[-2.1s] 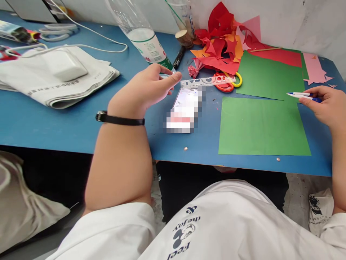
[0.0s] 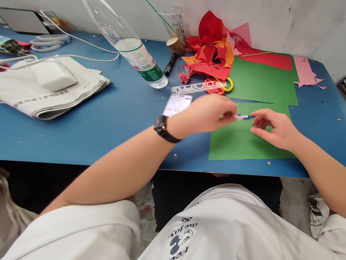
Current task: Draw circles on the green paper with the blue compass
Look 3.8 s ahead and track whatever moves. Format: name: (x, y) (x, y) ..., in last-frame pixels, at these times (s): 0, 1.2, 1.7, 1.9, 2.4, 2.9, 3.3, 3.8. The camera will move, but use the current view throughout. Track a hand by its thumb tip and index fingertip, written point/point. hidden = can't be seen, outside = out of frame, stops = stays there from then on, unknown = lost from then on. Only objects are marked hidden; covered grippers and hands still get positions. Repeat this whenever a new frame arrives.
blue and white compass: (242, 117) (192, 83) stops
left hand: (231, 117)/(228, 119) (222, 116)/(224, 98) (200, 90)/(193, 79) (196, 91)/(189, 83) (196, 91)/(189, 84) (199, 96)/(194, 87) (201, 96)/(195, 87) (199, 92)/(192, 83)
right hand: (250, 130)/(248, 120) (262, 131)/(272, 102) (275, 107)/(291, 92) (278, 104)/(294, 88) (274, 107)/(286, 90) (257, 130)/(264, 101) (244, 176)/(239, 136) (252, 158)/(240, 141)

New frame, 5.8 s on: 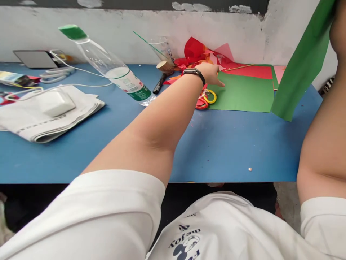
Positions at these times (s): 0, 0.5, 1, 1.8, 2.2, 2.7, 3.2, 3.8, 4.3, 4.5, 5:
blue and white compass: (171, 100) (171, 100) (171, 100) (171, 100) (171, 100) (171, 100) (171, 100) (171, 100) (177, 100) (176, 99) (158, 88)
clear plastic stencil ruler: hidden hidden hidden (183, 102) (183, 102) (183, 102) (194, 100) (200, 101) (199, 101) (199, 100) (190, 80)
green paper sheet: hidden hidden (283, 53) (245, 95) (241, 91) (225, 94) stops
green paper sheet: (241, 92) (240, 91) (206, 121) (237, 155) (236, 150) (242, 145) (240, 144) (243, 142) (245, 141) (244, 141) (243, 125)
left hand: (224, 83)/(220, 75) (230, 71)/(225, 64) (191, 97)/(178, 91) (219, 129)/(217, 123) (215, 128)/(218, 120) (213, 116)/(209, 113) (189, 106)/(182, 104) (193, 106)/(190, 106) (192, 106)/(186, 105) (193, 106)/(185, 104) (190, 91)/(173, 93)

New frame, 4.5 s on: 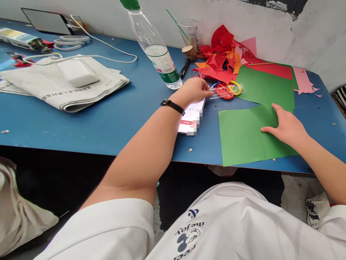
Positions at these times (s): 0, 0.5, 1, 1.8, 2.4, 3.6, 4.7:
blue and white compass: (214, 86) (214, 72) (232, 81) (253, 106) (276, 101) (265, 113) (262, 112)
clear plastic stencil ruler: (223, 91) (225, 70) (238, 71) (253, 98) (237, 95) (239, 118) (233, 125)
green paper sheet: (258, 134) (260, 120) (244, 126) stops
left hand: (212, 96)/(206, 93) (216, 80)/(203, 80) (241, 91)/(221, 95) (257, 128)/(235, 124) (254, 126)/(228, 120) (258, 129)/(244, 122) (251, 129)/(255, 116)
right hand: (260, 128)/(271, 105) (269, 108)/(277, 94) (245, 130)/(247, 115) (244, 117)/(247, 119) (274, 93)/(274, 103) (251, 119)/(262, 120) (259, 103)/(262, 111)

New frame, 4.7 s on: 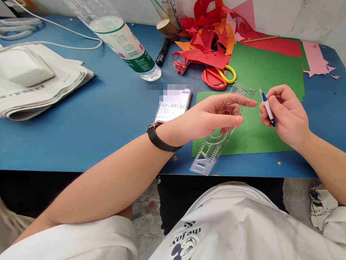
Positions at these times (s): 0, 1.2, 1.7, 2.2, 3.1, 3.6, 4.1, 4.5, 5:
blue and white compass: (268, 108) (260, 131) (256, 131) (262, 133) (270, 128) (266, 131) (265, 135) (266, 140) (265, 140)
clear plastic stencil ruler: (223, 130) (216, 129) (221, 134) (223, 139) (230, 141) stops
left hand: (251, 129)/(257, 110) (245, 140)/(242, 131) (262, 144)/(239, 135) (264, 144)/(242, 136) (271, 148)/(245, 138) (271, 144)/(250, 135) (276, 150)/(248, 144) (275, 152)/(246, 143) (277, 149)/(245, 143)
right hand: (261, 94)/(266, 103) (238, 123)/(255, 126) (233, 132)/(255, 131) (240, 128)/(258, 130) (259, 116)/(269, 121) (244, 130)/(263, 131) (240, 142)/(268, 133) (256, 125)/(260, 137) (255, 125)/(254, 131)

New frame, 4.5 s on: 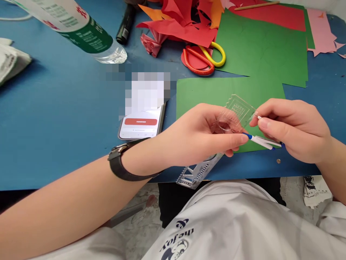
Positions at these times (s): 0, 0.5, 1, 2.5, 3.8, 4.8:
left hand: (278, 158)/(240, 144) (280, 155)/(239, 145) (280, 153)/(239, 149) (270, 150)/(238, 142) (264, 159)/(241, 144) (264, 160)/(239, 145)
right hand: (253, 121)/(257, 135) (252, 121)/(250, 128) (260, 114)/(255, 108) (259, 121)/(257, 122) (259, 122)/(262, 124) (258, 125)/(264, 126)

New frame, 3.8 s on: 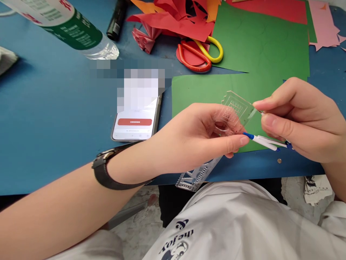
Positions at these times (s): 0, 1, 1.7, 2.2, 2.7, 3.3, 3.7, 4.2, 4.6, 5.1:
left hand: (265, 160)/(240, 144) (266, 161)/(238, 146) (261, 155)/(241, 144) (254, 150)/(243, 141) (252, 147)/(243, 142) (254, 148)/(243, 143) (252, 147)/(242, 144) (257, 151)/(238, 147) (255, 152)/(237, 149) (253, 150)/(239, 147)
right hand: (259, 121)/(263, 123) (259, 124)/(265, 125) (262, 123)/(268, 129) (264, 125)/(266, 128) (261, 124)/(264, 125) (261, 123)/(267, 128) (261, 123)/(267, 126) (259, 124)/(266, 123) (262, 122)/(265, 126) (262, 124)/(271, 127)

